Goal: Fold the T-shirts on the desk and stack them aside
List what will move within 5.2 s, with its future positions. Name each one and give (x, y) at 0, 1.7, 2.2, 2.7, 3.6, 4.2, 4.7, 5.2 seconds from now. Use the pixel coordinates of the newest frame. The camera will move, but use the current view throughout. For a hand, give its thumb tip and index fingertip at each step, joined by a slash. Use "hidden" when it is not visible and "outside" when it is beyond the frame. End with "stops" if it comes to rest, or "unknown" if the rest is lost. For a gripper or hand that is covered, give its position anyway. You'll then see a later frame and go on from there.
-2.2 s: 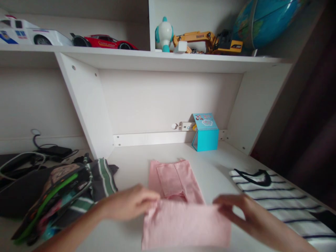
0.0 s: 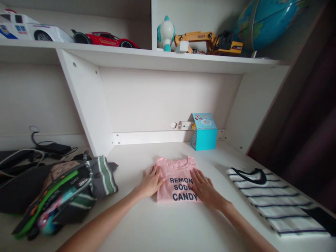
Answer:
pink T-shirt with dark lettering: (177, 182) (278, 200) (275, 199) (270, 197) stops
green and gray striped T-shirt: (94, 183) (94, 183) (94, 183) (86, 178) (146, 186) (166, 189) (160, 225) (156, 212)
left hand: (164, 180)/(161, 168) (238, 202)/(233, 188) (151, 191)/(155, 188) (116, 170)/(119, 173) (162, 184)/(174, 195) outside (152, 215)/(162, 203) (153, 174)/(156, 163)
right hand: (191, 184)/(191, 172) (269, 199)/(258, 187) unknown

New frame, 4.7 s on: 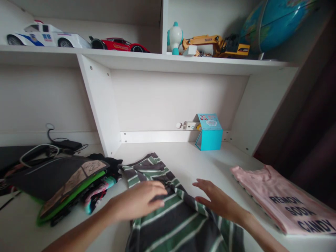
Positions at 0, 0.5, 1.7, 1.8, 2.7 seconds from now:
green and gray striped T-shirt: (171, 213) (164, 206) (187, 193) (188, 191) (179, 187)
left hand: (163, 205)/(171, 196) (160, 170)/(163, 161) (163, 161)/(164, 155) (168, 163)/(167, 156) (158, 161)/(155, 154)
right hand: (199, 199)/(192, 187) (163, 172)/(164, 165) (202, 162)/(203, 158) (202, 160)/(203, 157) (180, 169)/(182, 158)

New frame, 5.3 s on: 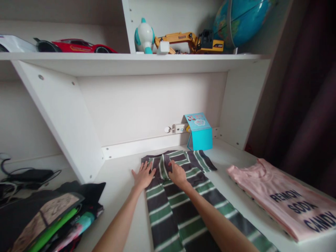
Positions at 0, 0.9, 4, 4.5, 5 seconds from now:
green and gray striped T-shirt: (186, 203) (190, 204) (176, 211) (179, 213) (183, 216)
left hand: (155, 169)/(152, 163) (153, 168)/(153, 161) (174, 178)/(169, 164) unknown
right hand: (167, 169)/(170, 165) (202, 154)/(204, 152) outside/(194, 220) unknown

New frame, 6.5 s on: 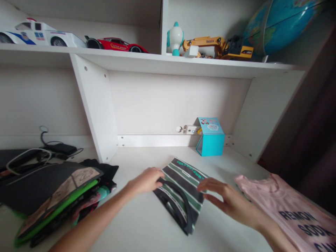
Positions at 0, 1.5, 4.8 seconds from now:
green and gray striped T-shirt: hidden (202, 203) (309, 224)
right hand: (203, 196)/(195, 192) (210, 190)/(213, 191) (220, 199)/(215, 196)

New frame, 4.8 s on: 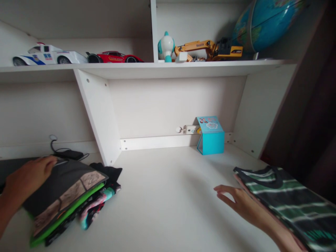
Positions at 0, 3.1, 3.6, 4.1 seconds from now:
dark gray T-shirt with CHINA print: hidden (200, 222) (181, 222) (187, 183)

